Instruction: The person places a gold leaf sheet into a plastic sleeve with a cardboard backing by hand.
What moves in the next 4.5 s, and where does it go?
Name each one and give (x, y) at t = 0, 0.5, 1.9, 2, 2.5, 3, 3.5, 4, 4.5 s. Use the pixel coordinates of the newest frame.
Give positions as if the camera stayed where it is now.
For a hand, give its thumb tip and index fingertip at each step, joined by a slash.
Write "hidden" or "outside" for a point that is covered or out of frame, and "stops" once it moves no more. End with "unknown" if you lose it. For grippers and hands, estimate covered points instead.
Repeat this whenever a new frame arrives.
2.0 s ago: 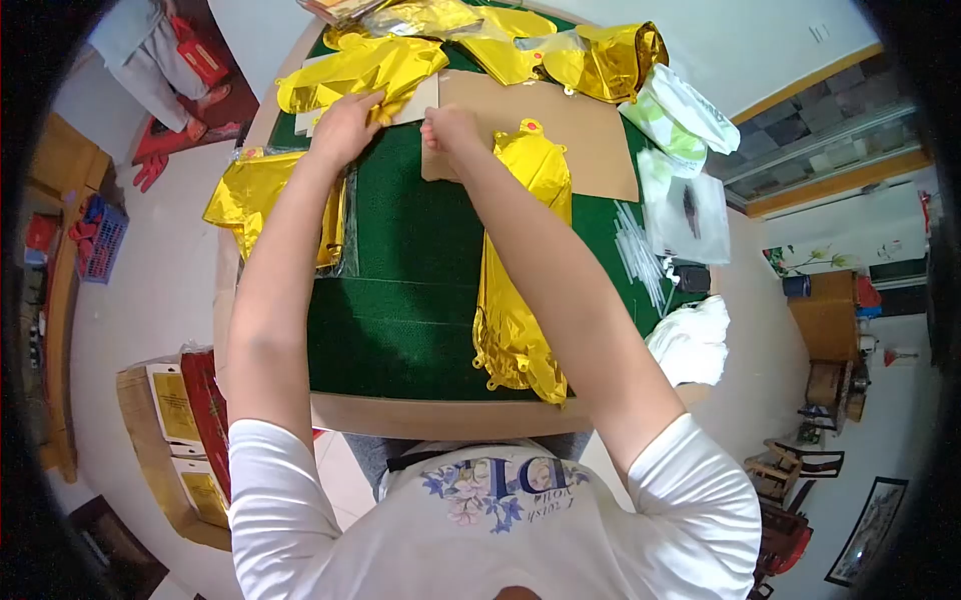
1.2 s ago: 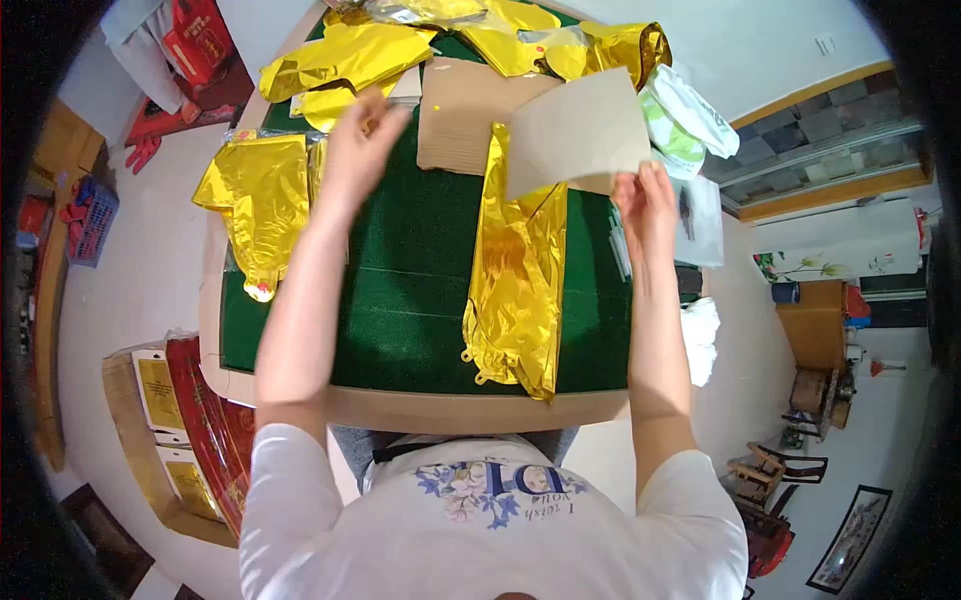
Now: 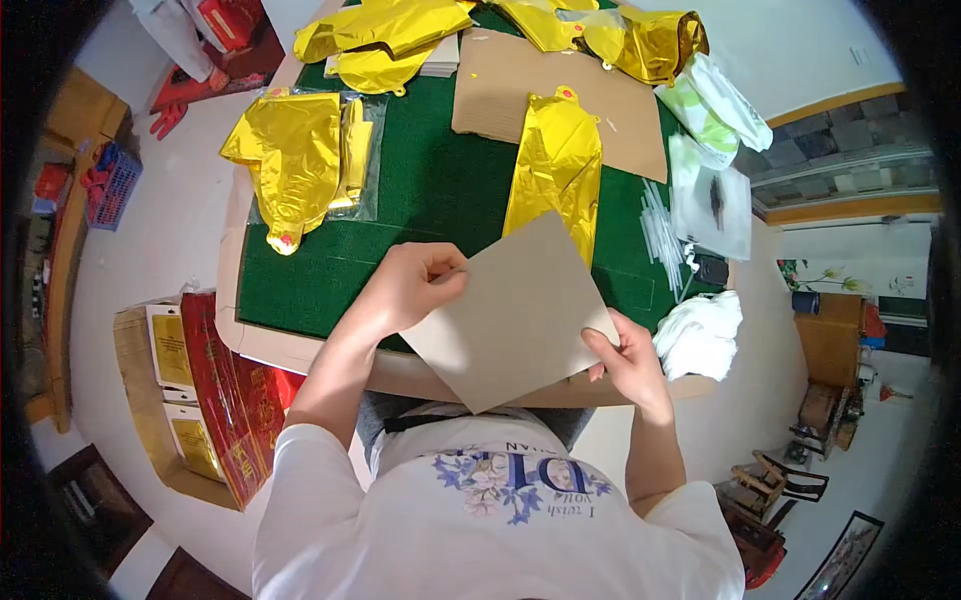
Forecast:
grey cardboard backing sheet: (510, 315) (507, 349) (513, 355) (516, 354) (523, 362) (526, 356) (521, 347) (518, 343) (522, 360)
left hand: (459, 282)/(460, 281) (459, 316)/(464, 309) (440, 351)/(445, 347) (434, 350)/(446, 343) (455, 364)/(467, 358) (439, 338)/(450, 331) (464, 350)/(470, 329) (447, 340)/(461, 326) (453, 346)/(448, 341)
right hand: (585, 335)/(575, 321) (577, 360)/(570, 341) (565, 369)/(560, 351) (568, 366)/(564, 348) (576, 364)/(570, 343) (576, 370)/(570, 350) (576, 352)/(578, 341) (573, 370)/(578, 336) (555, 396)/(552, 380)

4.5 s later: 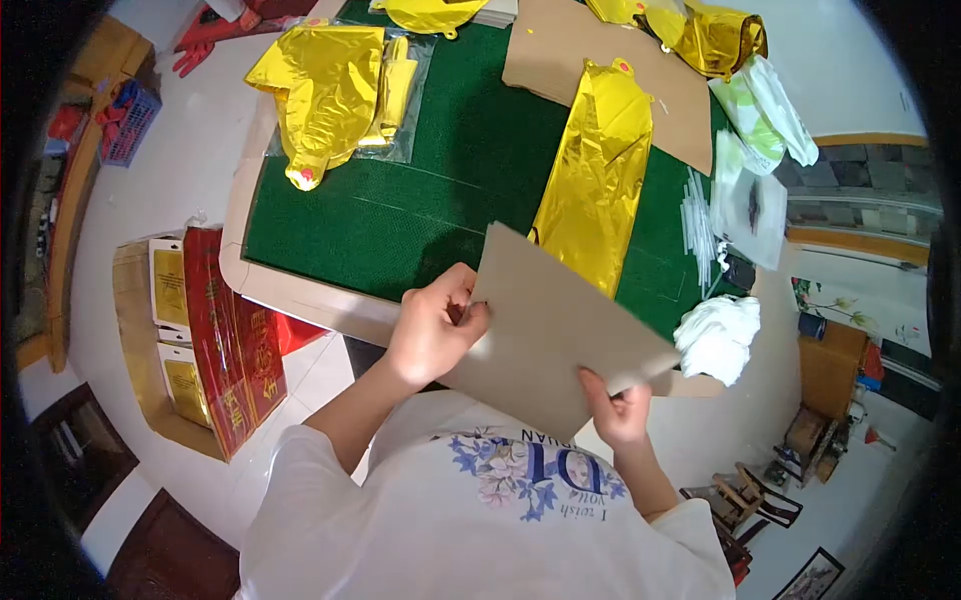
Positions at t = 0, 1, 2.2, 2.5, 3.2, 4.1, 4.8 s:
grey cardboard backing sheet: (553, 333) (566, 328) (614, 317) (605, 315) (690, 274) (673, 184) (625, 141)
grey cardboard backing sheet: hidden hidden hidden (583, 319) (580, 157) outside outside
left hand: (479, 309)/(475, 303) (497, 322)/(501, 321) (263, 220)/(261, 212) (202, 222)/(184, 205) (494, 211)/(497, 229) (600, 154)/(594, 163) (589, 287)/(604, 260)
right hand: (581, 377)/(581, 360) (598, 365)/(599, 335) (649, 355)/(652, 331) (635, 352)/(640, 322) (693, 322)/(675, 313) (716, 242)/(713, 229) (653, 186)/(657, 177)

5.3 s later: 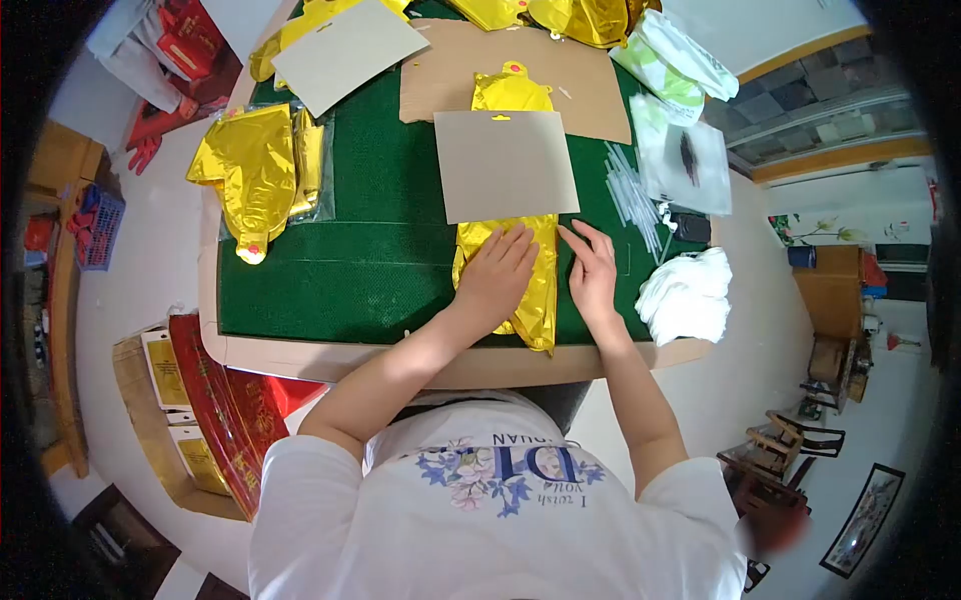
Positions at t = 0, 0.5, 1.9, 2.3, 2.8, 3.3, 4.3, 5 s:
left hand: (525, 273)/(534, 245) (516, 265)/(523, 237) (520, 270)/(530, 242) (480, 215)/(485, 183) (477, 216)/(489, 186) (449, 226)/(469, 208) (435, 344)/(425, 343) (479, 223)/(490, 199)
right hand: (581, 257)/(565, 229) (577, 261)/(557, 230) (535, 196)/(522, 175) (535, 196)/(523, 174) (535, 204)/(523, 183) (536, 204)/(522, 181) (535, 205)/(521, 184) (563, 203)/(551, 180)

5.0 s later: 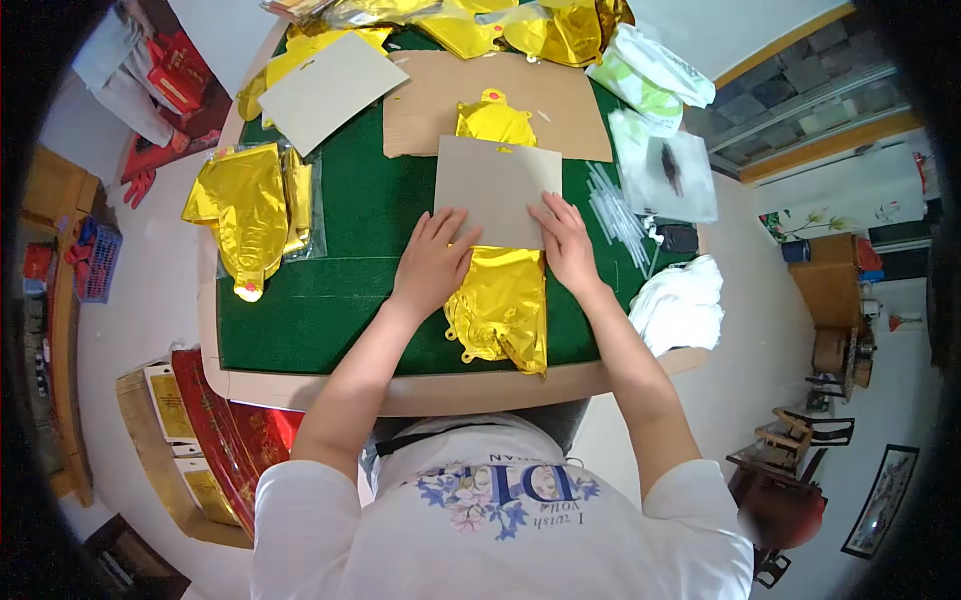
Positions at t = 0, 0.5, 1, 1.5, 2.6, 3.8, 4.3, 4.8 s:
long stack of gold foil balloons: (500, 259) (500, 259) (500, 259) (505, 260) (504, 260) (502, 263) (509, 263) (504, 190)
left hand: (467, 253)/(476, 229) (467, 252)/(476, 229) (467, 251)/(477, 230) (468, 251)/(477, 229) (467, 250)/(477, 228) (453, 243)/(464, 215) (437, 238)/(460, 215) (448, 243)/(449, 197)
right hand: (548, 227)/(535, 205) (568, 284)/(567, 262) (550, 322)/(549, 303) (547, 312)/(539, 282) (551, 281)/(555, 237) (535, 269)/(521, 249) (534, 258)/(523, 246) (530, 222)/(541, 197)

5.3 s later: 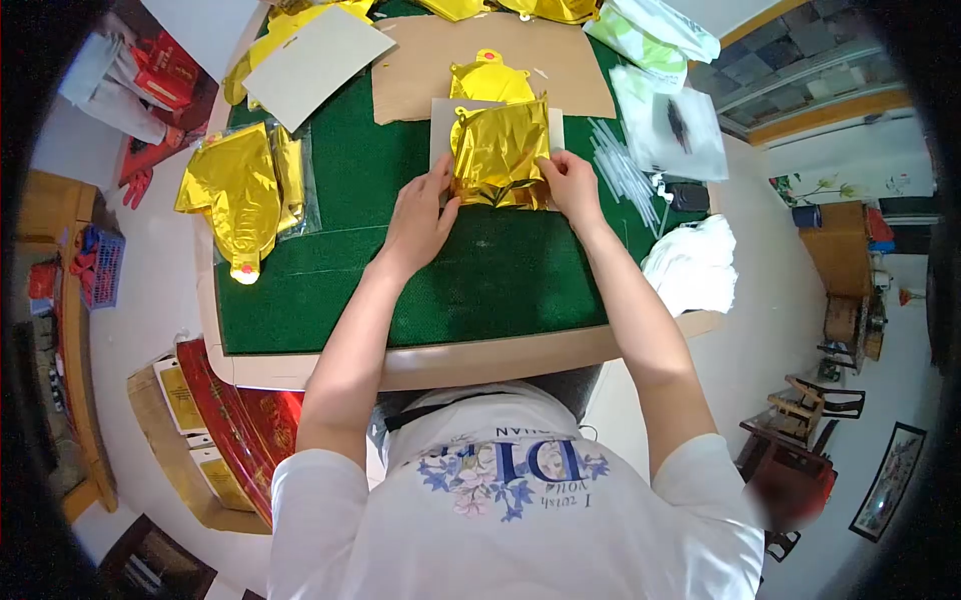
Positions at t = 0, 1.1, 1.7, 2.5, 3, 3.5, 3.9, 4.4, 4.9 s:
left hand: (456, 202)/(447, 156) (449, 191)/(439, 155) (482, 191)/(490, 165) unknown
right hand: (538, 163)/(544, 170) (526, 223)/(514, 194) (525, 225)/(513, 196) (559, 174)/(560, 164) (532, 158)/(540, 171) (533, 147)/(542, 160) (539, 144)/(544, 158) (542, 195)/(549, 204) (552, 206)/(542, 187)

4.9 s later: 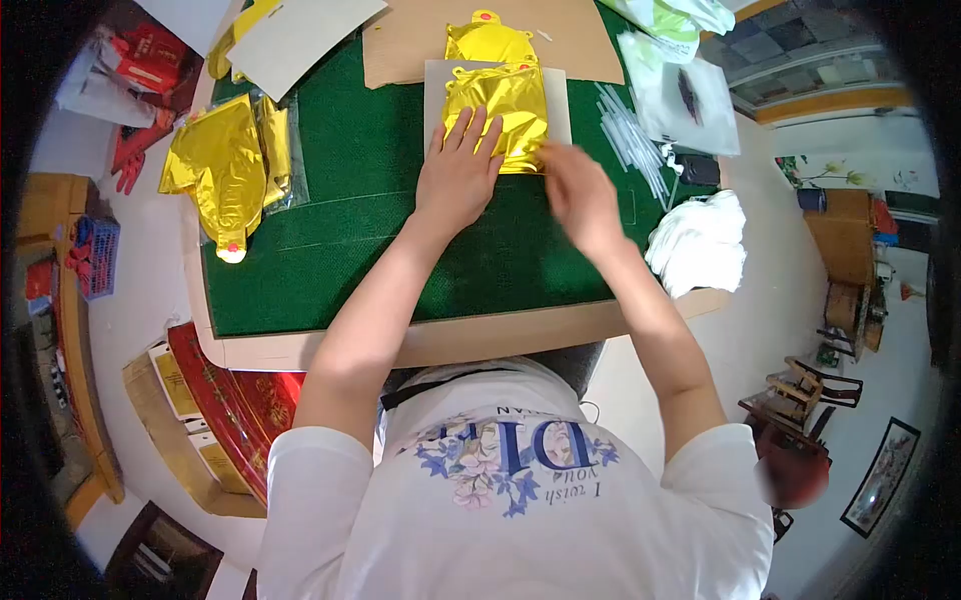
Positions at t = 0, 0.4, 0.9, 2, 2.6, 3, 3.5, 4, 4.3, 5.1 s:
right hand: (555, 173)/(544, 152) (557, 159)/(546, 144) (540, 139)/(549, 145) (540, 135)/(546, 141) (536, 121)/(549, 134) (535, 125)/(545, 133) (533, 124)/(545, 136) (540, 123)/(544, 133) (543, 121)/(551, 130) (560, 194)/(550, 161)

